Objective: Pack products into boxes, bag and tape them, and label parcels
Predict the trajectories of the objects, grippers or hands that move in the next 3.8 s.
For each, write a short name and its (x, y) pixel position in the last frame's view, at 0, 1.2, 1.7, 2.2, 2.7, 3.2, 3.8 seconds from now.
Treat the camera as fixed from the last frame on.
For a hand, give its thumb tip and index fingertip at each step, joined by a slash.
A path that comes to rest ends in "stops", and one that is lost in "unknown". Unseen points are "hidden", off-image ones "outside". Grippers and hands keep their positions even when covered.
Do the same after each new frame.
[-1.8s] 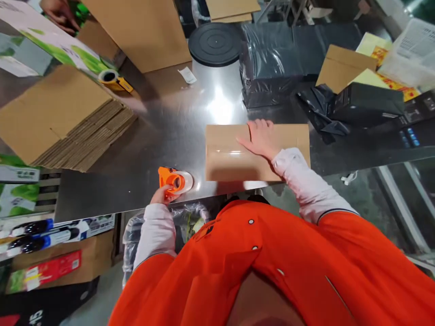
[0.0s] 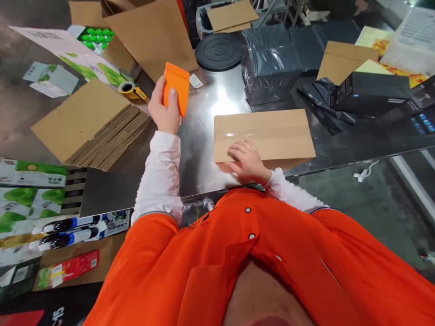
orange tape dispenser: (176, 89) (312, 24) (325, 31) (343, 40) (176, 145) (189, 172) (184, 97)
taped brown cardboard box: (262, 139) (259, 137) (260, 138) (262, 139) (260, 130) (257, 137) (296, 124)
left hand: (178, 95)/(166, 83) (314, 34)/(310, 56) unknown
right hand: (224, 163)/(225, 153) (227, 163)/(234, 145) (228, 162)/(232, 146) (233, 162)/(235, 146) (235, 148)/(237, 135) (207, 116)/(218, 115) (325, 71)/(313, 72)

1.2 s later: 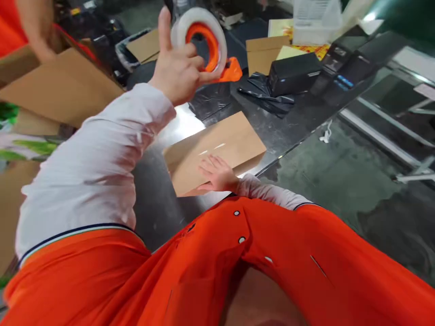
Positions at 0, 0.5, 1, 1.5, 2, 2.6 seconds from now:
orange tape dispenser: (204, 47) (214, 52) (227, 59) (133, 199) (163, 215) (121, 148)
taped brown cardboard box: (214, 154) (215, 155) (218, 154) (214, 146) (216, 152) (242, 128)
right hand: (197, 189)/(197, 168) (198, 188)/(195, 170) (202, 186)/(199, 170) (198, 172)/(197, 158) (159, 153)/(170, 147) (235, 81)/(228, 84)

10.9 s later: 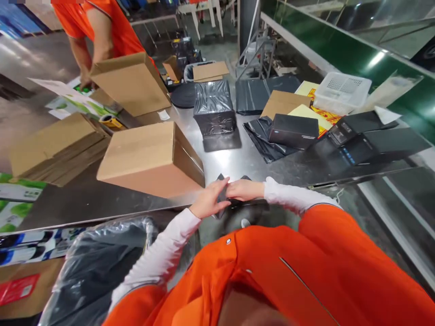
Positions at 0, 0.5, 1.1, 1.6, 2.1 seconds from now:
black plastic mailing bag: (238, 201) (236, 205) (238, 194) (217, 226) (239, 188)
left hand: (229, 201)/(229, 181) (231, 223)/(223, 230) (184, 214)/(200, 201) unknown

